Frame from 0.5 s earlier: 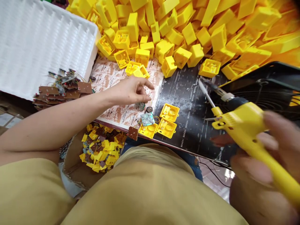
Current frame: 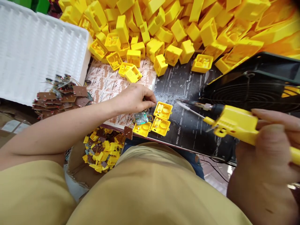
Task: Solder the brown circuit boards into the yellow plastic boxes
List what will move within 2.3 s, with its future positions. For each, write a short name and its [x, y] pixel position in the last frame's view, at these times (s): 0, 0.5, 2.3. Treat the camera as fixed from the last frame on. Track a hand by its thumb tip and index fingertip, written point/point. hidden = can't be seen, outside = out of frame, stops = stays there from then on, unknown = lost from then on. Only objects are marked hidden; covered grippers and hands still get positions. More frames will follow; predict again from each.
yellow soldering gun: [237, 125] [215, 134] [212, 137]
left hand: [152, 104]/[154, 104] [154, 105]/[155, 105] [156, 107]/[153, 110]
right hand: [260, 125]/[270, 112] [205, 140]/[225, 134] [212, 143]/[219, 130]

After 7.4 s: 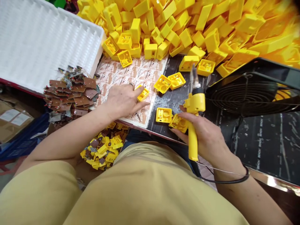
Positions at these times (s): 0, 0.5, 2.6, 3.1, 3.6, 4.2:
yellow soldering gun: [195, 109] [174, 94] [211, 109] hidden hidden [169, 102]
yellow plastic box: [164, 115] [163, 113] [178, 116] stops
yellow plastic box: [180, 123] hidden [194, 124] stops
yellow plastic box: [143, 94] hidden [164, 107] [164, 107] [164, 107] [155, 113]
green-faced circuit board with wires: hidden hidden hidden [41, 39] [127, 89] [126, 108]
right hand: [174, 128]/[179, 115] [154, 121]/[159, 105] [185, 123]/[189, 110] unknown

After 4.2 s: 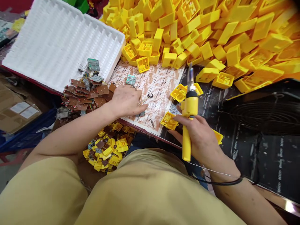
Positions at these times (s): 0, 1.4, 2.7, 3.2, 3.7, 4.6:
yellow soldering gun: [189, 112] [251, 150] [214, 150] [220, 146] [210, 144] [217, 142]
green-faced circuit board with wires: [140, 112] [152, 118] hidden [151, 121] hidden hidden
left hand: [145, 104]/[137, 101] [159, 118]/[159, 119] [159, 122]/[159, 121] [160, 113]/[162, 114] [162, 114]/[162, 115] [163, 115]/[162, 115]
right hand: [172, 128]/[175, 119] [261, 156]/[273, 138] [224, 164]/[229, 169] [219, 159]/[231, 142] [210, 153]/[216, 156] [217, 151]/[227, 141]

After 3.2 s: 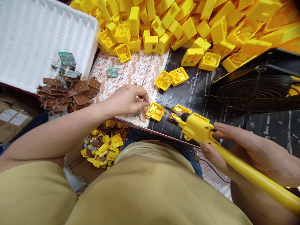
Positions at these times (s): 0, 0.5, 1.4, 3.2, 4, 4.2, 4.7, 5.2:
yellow soldering gun: [201, 131] [192, 130] [197, 128] hidden [193, 105] [187, 104] [196, 120] [209, 142]
yellow plastic box: [180, 113] [180, 113] [180, 113] hidden [167, 117] [167, 117] stops
yellow plastic box: [200, 120] [200, 120] [200, 120] hidden [180, 123] [178, 122] [183, 123] [183, 123]
green-faced circuit board with wires: [112, 72] [112, 72] [112, 72] [129, 88] [127, 101] hidden hidden hidden
left hand: [145, 104]/[147, 105] [147, 105]/[148, 106] [147, 106]/[148, 106] [124, 89]/[131, 87] [139, 100]/[134, 94] [145, 101]/[148, 103] [155, 111]/[154, 114] [157, 110]/[156, 112]
right hand: [201, 144]/[210, 126] [192, 140]/[197, 142] [198, 137]/[205, 126] unknown

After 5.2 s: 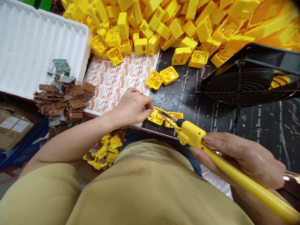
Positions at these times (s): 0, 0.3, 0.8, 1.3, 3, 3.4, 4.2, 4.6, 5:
yellow soldering gun: [195, 136] [187, 134] [204, 133] [200, 132] hidden [226, 112] [205, 112] [204, 110] [200, 109]
yellow plastic box: [157, 116] [157, 116] [157, 116] [157, 116] [157, 116] [157, 116] [156, 117] [155, 118] [122, 136]
left hand: [149, 110]/[149, 111] [149, 108]/[148, 111] [149, 108]/[147, 111] [152, 109]/[149, 110] [145, 115]/[146, 117] [148, 112]/[149, 110] [147, 117]/[148, 116] [151, 121]/[153, 111] [128, 137]/[136, 127]
right hand: [194, 148]/[199, 142] [187, 145]/[194, 146] [207, 147]/[209, 143] [201, 142]/[213, 123] unknown

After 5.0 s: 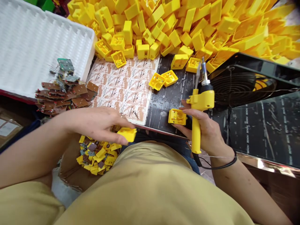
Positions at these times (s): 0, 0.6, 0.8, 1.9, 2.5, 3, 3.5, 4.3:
yellow soldering gun: [201, 106] [196, 106] [194, 103] [164, 101] [167, 100] [189, 98] [207, 100] [198, 101]
yellow plastic box: [178, 117] [174, 117] [172, 116] hidden hidden [174, 116] [184, 119] [180, 117]
yellow plastic box: [157, 81] [156, 104] [157, 107] [154, 108] [155, 108] [163, 112] stops
brown circuit board with wires: hidden hidden hidden [81, 24] [124, 100] [146, 101] [170, 112] [160, 119]
bunch of wired circuit boards: hidden hidden hidden [79, 26] [131, 85] stops
left hand: [135, 134]/[141, 125] [165, 116]/[154, 99] [157, 109]/[151, 91] [78, 8]/[97, 26] [67, 62]/[64, 72] [139, 100]/[138, 99] [157, 113]/[160, 96] [156, 115]/[155, 116]
right hand: [174, 125]/[181, 112] [170, 124]/[178, 108] [170, 124]/[178, 106] [152, 114]/[151, 106] [155, 115]/[153, 106] [159, 124]/[169, 107] [175, 118]/[187, 111] [165, 124]/[175, 109]

